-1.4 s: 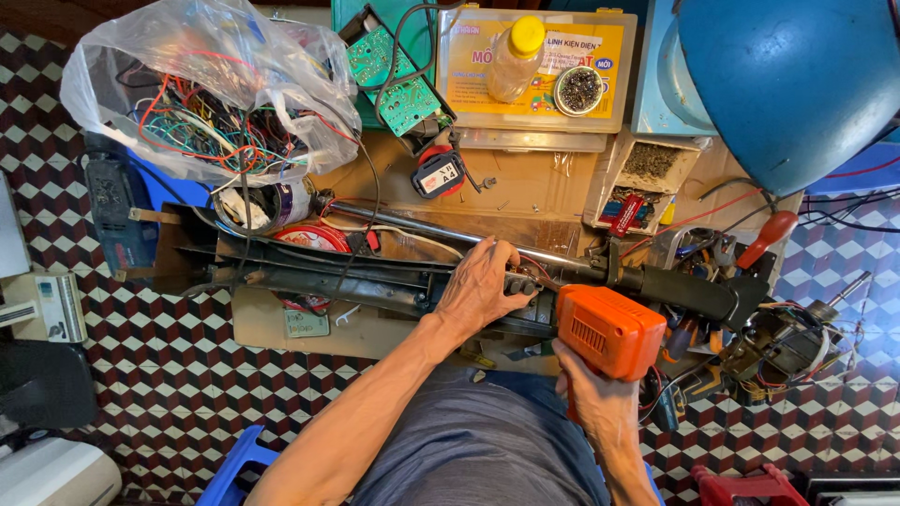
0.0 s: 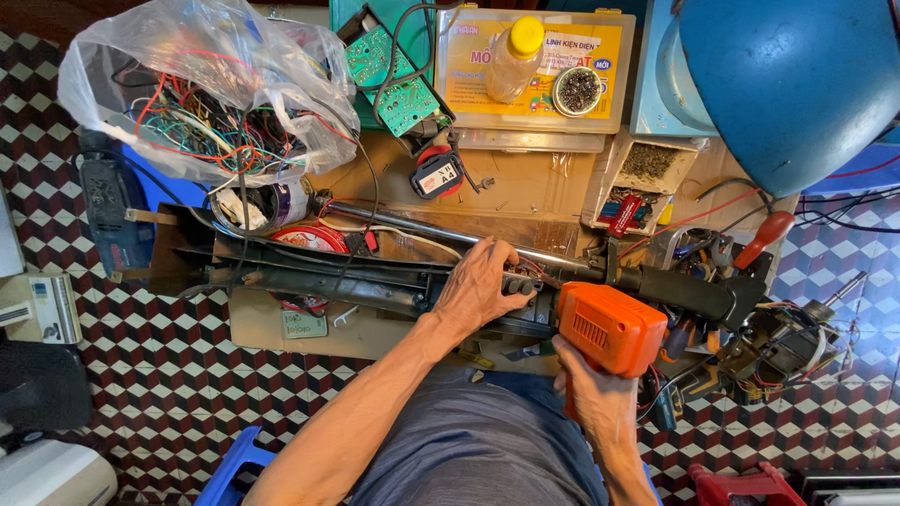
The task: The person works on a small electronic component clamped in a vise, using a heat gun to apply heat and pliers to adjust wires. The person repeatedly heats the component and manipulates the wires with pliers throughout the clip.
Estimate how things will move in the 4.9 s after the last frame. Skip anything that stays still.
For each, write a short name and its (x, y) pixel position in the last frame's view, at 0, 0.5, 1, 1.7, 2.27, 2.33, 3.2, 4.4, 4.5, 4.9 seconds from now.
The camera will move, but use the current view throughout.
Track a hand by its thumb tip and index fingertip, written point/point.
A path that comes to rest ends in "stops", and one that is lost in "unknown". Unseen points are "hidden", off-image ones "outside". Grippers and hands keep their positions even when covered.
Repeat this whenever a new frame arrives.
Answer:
orange soldering gun: (610, 333) (610, 333) (614, 335) (605, 330) (591, 334) (591, 335) (591, 332) (632, 344) (654, 353) (660, 361)
right hand: (558, 342)/(566, 335) (558, 342)/(566, 338) (560, 345)/(571, 336) (554, 341)/(566, 330) (545, 344)/(551, 347) (545, 345)/(549, 351) (543, 340)/(548, 345) (572, 350)/(616, 317) (591, 353)/(634, 323) (599, 358)/(624, 342)

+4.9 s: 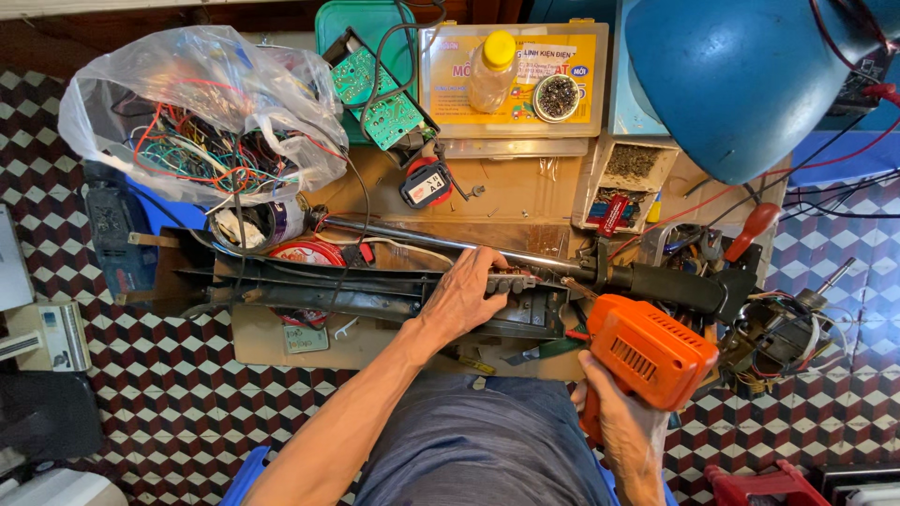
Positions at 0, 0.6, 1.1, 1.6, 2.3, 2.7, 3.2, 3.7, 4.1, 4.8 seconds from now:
orange soldering gun: (647, 356) (648, 350) (649, 348) (639, 350) (635, 353) (633, 361) (654, 375) (655, 372) (649, 363) (647, 354)
push-button switch assembly with wires: (506, 282) (484, 241) (481, 241) (481, 245) (483, 248) (487, 257) (474, 236) (471, 223) stops
left hand: (503, 294)/(498, 262) (501, 255)/(480, 248) (495, 252)/(484, 255) (497, 259)/(477, 258) (497, 264)/(480, 251) (502, 275)/(484, 253) (475, 222)/(480, 233) (460, 199)/(470, 216) (464, 202)/(472, 211) (469, 206)/(469, 212)
right hand: (588, 357)/(611, 340) (588, 349)/(593, 343) (590, 348)/(595, 342) (581, 352)/(587, 344) (578, 356)/(586, 341) (578, 360)/(588, 344) (600, 372)/(625, 350) (596, 373)/(633, 339) (592, 361)/(610, 345) (593, 356)/(608, 341)

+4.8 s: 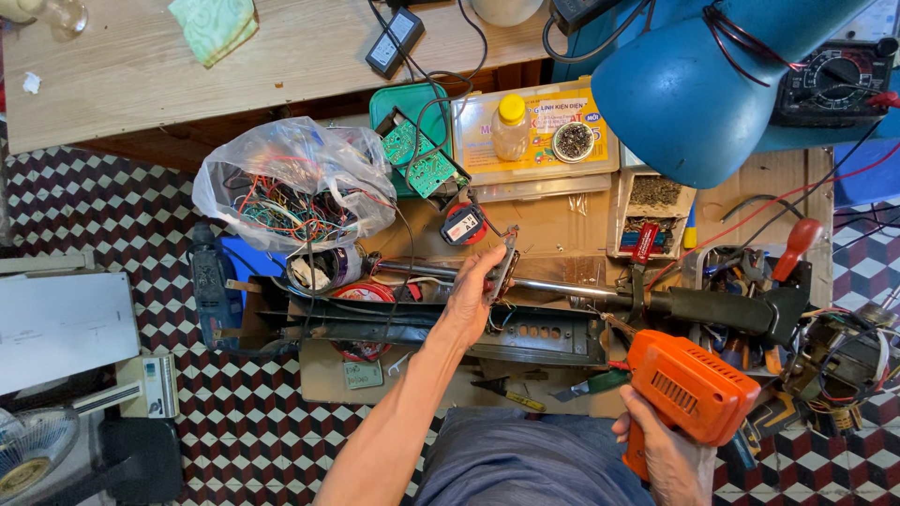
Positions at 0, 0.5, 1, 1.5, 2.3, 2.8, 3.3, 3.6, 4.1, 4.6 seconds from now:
orange soldering gun: (686, 391) (684, 390) (687, 390) (684, 391) (684, 392) (683, 394) (685, 398) (676, 398) (677, 400) (673, 405)
push-button switch assembly with wires: (501, 266) (499, 265) (499, 266) (499, 266) (501, 272) (514, 279) (540, 319) stops
left hand: (498, 250)/(500, 257) (492, 247)/(502, 257) (491, 245)/(507, 260) (491, 244)/(509, 260) (493, 250)/(514, 261) (514, 261)/(518, 263) (553, 340)/(538, 289) (546, 341)/(543, 292) (538, 338)/(541, 294) (538, 335)/(537, 306)
right hand: (629, 392)/(646, 379) (628, 392)/(640, 381) (627, 390)/(635, 382) (624, 391)/(636, 380) (627, 392)/(629, 388) (625, 393)/(631, 386) (625, 395)/(629, 388) (620, 399)/(627, 388) (619, 400)/(625, 392) (615, 405)/(622, 396)

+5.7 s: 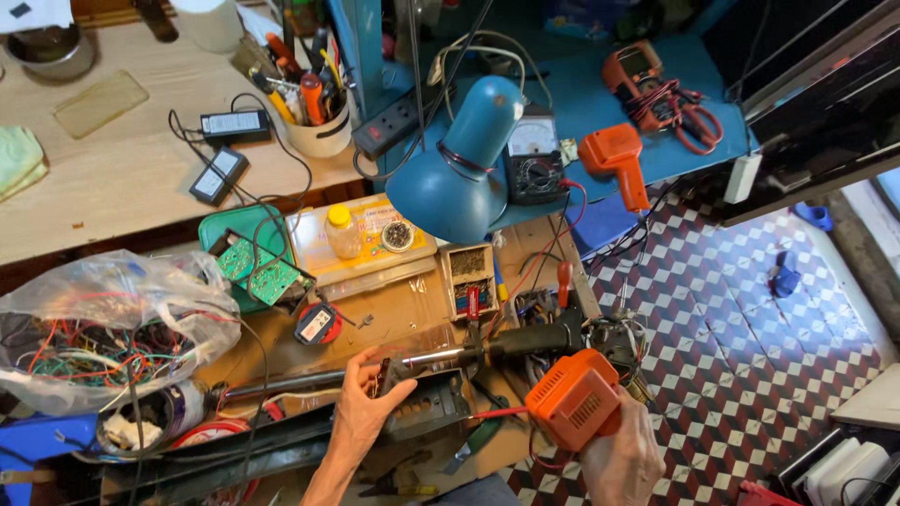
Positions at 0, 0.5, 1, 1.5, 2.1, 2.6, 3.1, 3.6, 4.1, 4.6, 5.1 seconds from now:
orange soldering gun: (577, 402) (595, 242) (549, 141) (556, 149) (572, 153) stops
push-button switch assembly with wires: (384, 377) (382, 373) (377, 373) (396, 383) (404, 382) (402, 386) (412, 383) (411, 376) stops
orange-handled pliers: hidden hidden hidden hidden (582, 359) (582, 359) (582, 359) (582, 359) (571, 363) (582, 418) (510, 396)
left hand: (410, 388)/(374, 353) (402, 379)/(369, 351) (396, 368)/(358, 353) (420, 385)/(382, 360) (429, 391)/(391, 359) (423, 394)/(384, 363) (434, 396)/(396, 360) (431, 388)/(395, 356) stops
right hand: (585, 418)/(616, 392) (602, 261)/(623, 240) (549, 172)/(577, 146) (560, 173)/(585, 144) (579, 394)/(582, 386) (569, 381)/(572, 370) (567, 369)/(575, 378) (565, 372)/(572, 365) (575, 376)/(576, 384) (603, 443)/(596, 444) (532, 415)/(530, 414)

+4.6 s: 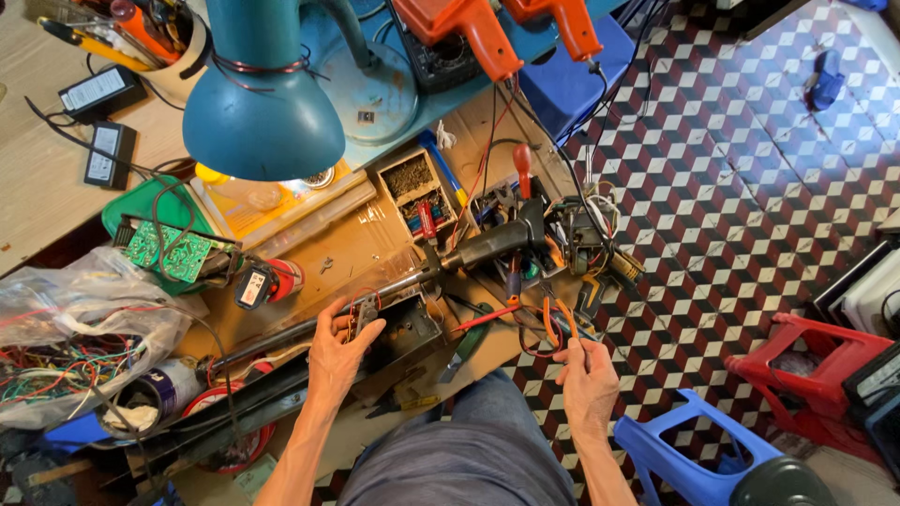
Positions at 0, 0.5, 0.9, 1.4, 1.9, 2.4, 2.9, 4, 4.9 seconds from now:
orange-handled pliers: (558, 319) (488, 310) (474, 304) (474, 304) (474, 304) (474, 304) (474, 304) (474, 304) hidden
blue and orange screwdriver: (515, 277) (515, 277) (515, 277) (515, 277) (530, 275) (561, 282) (557, 281) (557, 281) hidden
right hand: (574, 344)/(569, 345) (503, 328)/(503, 326) (580, 301)/(577, 299) (530, 284)/(542, 264) (517, 290)/(533, 268) (562, 297)/(581, 283) (504, 265)/(510, 266) (502, 266)/(509, 273) unknown

